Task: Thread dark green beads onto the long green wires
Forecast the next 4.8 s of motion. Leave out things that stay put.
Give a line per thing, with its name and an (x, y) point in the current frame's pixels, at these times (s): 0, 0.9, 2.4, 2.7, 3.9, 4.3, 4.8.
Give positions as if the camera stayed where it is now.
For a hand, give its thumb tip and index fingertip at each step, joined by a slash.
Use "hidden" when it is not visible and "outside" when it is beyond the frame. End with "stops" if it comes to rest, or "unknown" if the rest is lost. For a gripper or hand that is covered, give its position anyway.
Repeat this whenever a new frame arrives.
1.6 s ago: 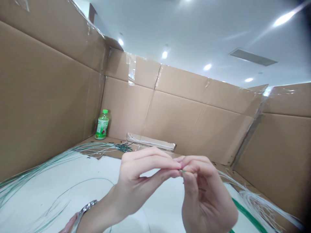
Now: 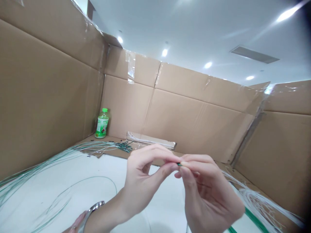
green and white wire strand with beads: (187, 228) (183, 207) (187, 212) (190, 214) outside outside (207, 219)
dark green bead: (178, 164) (175, 158) (176, 161) (176, 162) (173, 156) (179, 174) (206, 164)
left hand: (180, 165)/(184, 164) (172, 158)/(176, 160) (171, 159)/(176, 164) (171, 160)/(175, 164) (168, 156)/(171, 162) (168, 154)/(169, 160) (196, 145)/(192, 148)
right hand: (181, 168)/(181, 171) (183, 164)/(185, 169) (184, 161)/(182, 171) (183, 162)/(184, 173) (177, 161)/(174, 162) (177, 165)/(172, 162) (198, 150)/(195, 154)

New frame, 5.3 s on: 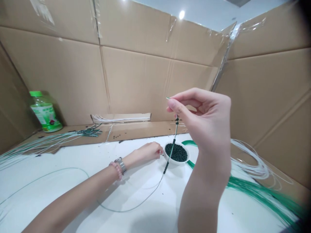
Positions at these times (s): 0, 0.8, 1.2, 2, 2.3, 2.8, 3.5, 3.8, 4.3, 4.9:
green and white wire strand with beads: (166, 168) (146, 187) hidden hidden hidden hidden hidden (107, 232) hidden hidden
dark green bead: hidden (120, 117) (72, 135) (77, 135) (75, 134) (72, 133) (95, 135) (105, 138) (93, 133) (83, 131)
left hand: (163, 157)/(161, 155) (118, 114)/(126, 123) (63, 126)/(80, 138) (83, 132)/(76, 137) (77, 130)/(75, 138) (78, 129)/(71, 133) (96, 133)/(97, 136) (104, 138)/(107, 141) (96, 133)/(96, 135) (88, 130)/(81, 133)
right hand: (170, 102)/(169, 106) (137, 113)/(135, 119) (103, 141)/(83, 144) (104, 143)/(83, 150) (101, 142)/(82, 152) (103, 142)/(74, 147) (109, 142)/(92, 150) (114, 144)/(100, 153) (106, 136)/(100, 144) (105, 132)/(96, 142)

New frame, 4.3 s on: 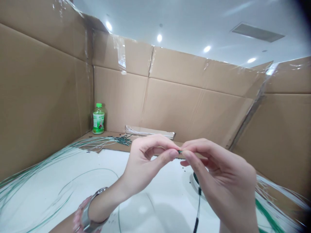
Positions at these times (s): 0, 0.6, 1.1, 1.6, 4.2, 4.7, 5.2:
green and white wire strand with beads: (196, 225) (193, 223) (183, 224) (182, 221) (233, 211) (223, 213) outside
dark green bead: (179, 151) (177, 150) (172, 149) (171, 147) hidden hidden hidden
left hand: (181, 152)/(184, 154) (178, 150)/(180, 152) (172, 150)/(175, 151) (170, 145)/(175, 147) (188, 168)/(187, 164) (189, 140)/(187, 140) (187, 146)/(188, 146)
right hand: (184, 155)/(185, 161) (182, 152)/(181, 158) (174, 155)/(177, 158) (178, 156)/(176, 153) (231, 143)/(233, 153) (217, 140)/(218, 146) (192, 154)/(195, 153)

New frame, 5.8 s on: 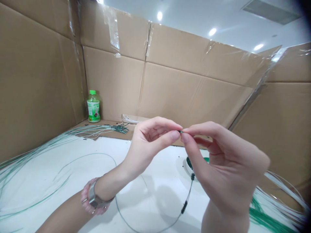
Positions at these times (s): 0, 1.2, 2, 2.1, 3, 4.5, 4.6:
green and white wire strand with beads: (184, 207) (182, 206) (174, 199) (174, 199) (171, 195) (175, 197) (173, 197)
dark green bead: (180, 132) (180, 132) (174, 127) (174, 127) (169, 122) (172, 126) (170, 124)
left hand: (179, 134)/(182, 130) (179, 135)/(185, 132) (174, 127)/(176, 125) (175, 127)/(177, 124) (167, 119)/(172, 121) (171, 125)/(174, 127) (169, 125)/(172, 128)
right hand: (184, 139)/(185, 139) (184, 144)/(181, 139) (178, 133)/(176, 136) (177, 133)/(175, 135) (174, 132)/(174, 127) (176, 132)/(176, 130) (173, 132)/(170, 130)

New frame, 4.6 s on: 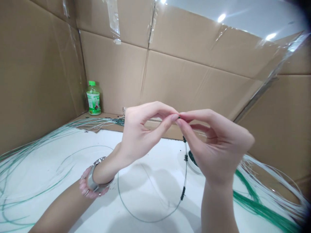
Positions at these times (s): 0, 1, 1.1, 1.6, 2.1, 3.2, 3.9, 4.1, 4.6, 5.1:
green and white wire strand with beads: (183, 194) (200, 185) (204, 183) (235, 184) (237, 181) (190, 128) (195, 179) (196, 180) (191, 173) (189, 173)
dark green bead: (179, 116) (203, 136) (208, 136) hidden hidden hidden hidden hidden hidden hidden
left hand: (177, 117)/(181, 120) (199, 108)/(195, 114) (206, 107)/(201, 112) (183, 149)/(182, 146) (191, 144)/(187, 142) (184, 123)/(186, 123) (182, 122)/(185, 122) (184, 122)/(183, 124) (174, 125)/(179, 129) (178, 121)/(181, 123)
right hand: (181, 124)/(179, 122) (197, 119)/(199, 124) (203, 118)/(206, 123) (247, 114)/(251, 119) (231, 117)/(234, 121) (185, 133)/(186, 131) (184, 132)/(185, 129) (185, 132)/(183, 130) (180, 130)/(182, 135) (178, 128)/(179, 130)

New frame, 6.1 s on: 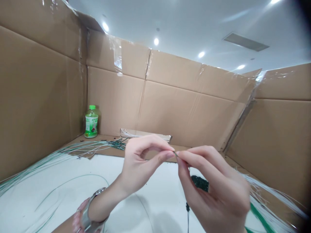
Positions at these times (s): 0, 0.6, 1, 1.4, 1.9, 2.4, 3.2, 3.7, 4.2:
green and white wire strand with beads: (188, 221) (196, 224) (195, 225) (194, 224) (190, 222) (186, 222) outside outside (246, 220)
dark green bead: (174, 153) (175, 155) (175, 155) (175, 155) (175, 152) (173, 150) (179, 165) hidden hidden
left hand: (174, 152)/(175, 155) (176, 155)/(176, 159) (176, 156)/(176, 159) (176, 155)/(176, 158) (176, 152)/(176, 154) (171, 149)/(171, 153) (171, 148)/(170, 152) (189, 166)/(185, 169) unknown
right hand: (184, 162)/(180, 165) (185, 160)/(183, 166) (185, 160)/(182, 165) (184, 158)/(181, 166) (176, 162)/(179, 166) (177, 156)/(173, 158) (175, 154)/(170, 153) (215, 146)/(219, 150) (246, 144)/(244, 147)

